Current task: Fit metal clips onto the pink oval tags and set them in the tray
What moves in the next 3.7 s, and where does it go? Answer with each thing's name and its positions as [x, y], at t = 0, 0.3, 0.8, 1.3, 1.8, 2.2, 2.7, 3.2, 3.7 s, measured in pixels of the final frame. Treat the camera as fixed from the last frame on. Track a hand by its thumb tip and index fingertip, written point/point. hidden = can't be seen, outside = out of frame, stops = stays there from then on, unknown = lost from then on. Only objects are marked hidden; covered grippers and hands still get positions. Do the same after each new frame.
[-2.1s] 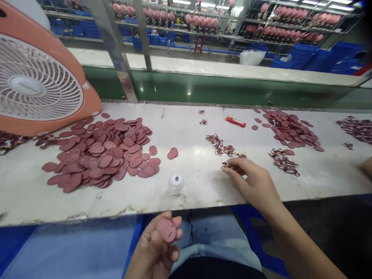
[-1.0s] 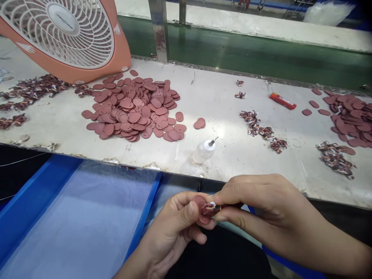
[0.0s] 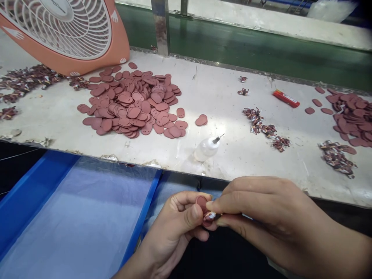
pink oval tag: [203, 209] [203, 209] [202, 209] [194, 210] [167, 186] [134, 178] hidden hidden hidden
small metal clip: [210, 216] [211, 218] [210, 221] [203, 216] [158, 201] [128, 183] hidden hidden hidden
left hand: [204, 205]/[209, 202] [205, 206]/[209, 204] [201, 205]/[209, 204] [184, 201]/[208, 198] [170, 203]/[163, 207] [136, 178]/[134, 180] [135, 169]/[132, 167] [129, 165]/[124, 165] [178, 135]/[177, 129]
right hand: [222, 220]/[213, 228] [221, 217]/[210, 227] [223, 228]/[203, 222] [209, 219]/[200, 221] [171, 204]/[164, 196] [175, 224]/[170, 221] [199, 210]/[192, 208] [205, 204]/[198, 201] [199, 163]/[208, 141]

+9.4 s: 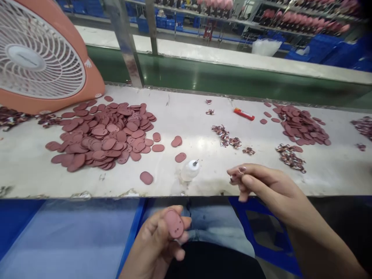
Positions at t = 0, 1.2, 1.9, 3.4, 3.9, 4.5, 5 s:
pink oval tag: [174, 224] [182, 238] [181, 236] [175, 246] [174, 244] [173, 244] [142, 228]
small metal clip: [237, 175] [189, 236] [187, 241] [187, 268] [183, 254] [179, 257] [135, 249]
left hand: [172, 215]/[178, 209] [177, 227]/[187, 248] [178, 224]/[189, 242] [182, 252]/[188, 238] [172, 243]/[189, 239] [165, 238]/[194, 245] [131, 258]/[132, 253]
right hand: [240, 174]/[230, 176] [196, 242]/[189, 247] [195, 242]/[190, 258] [193, 278]/[179, 268] outside/[175, 251] [180, 250]/[173, 255] [147, 248]/[137, 246]

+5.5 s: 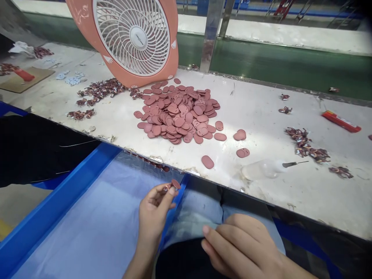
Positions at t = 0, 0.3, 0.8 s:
left hand: [175, 185]/[173, 186] [171, 175]/[168, 173] [170, 174]/[166, 172]
right hand: [208, 236]/[205, 233] [239, 227]/[234, 227] [250, 222]/[244, 223]

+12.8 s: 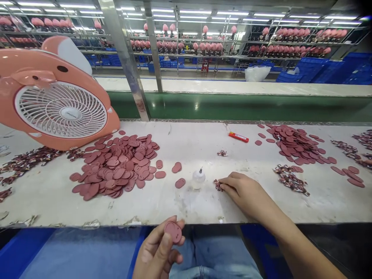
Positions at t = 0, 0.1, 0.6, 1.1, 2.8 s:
pink oval tag: [173, 232] [173, 233] [182, 254] [182, 257] [177, 267]
small metal clip: [218, 184] [219, 188] [196, 237] [189, 252] outside
left hand: [175, 226]/[174, 218] [173, 228]/[175, 220] [179, 245]/[191, 244] [177, 244]/[192, 247] [178, 271]/[186, 257]
right hand: [220, 184]/[221, 185] [221, 187]/[220, 189] [198, 242]/[193, 237] [195, 259]/[186, 256] outside/[182, 278]

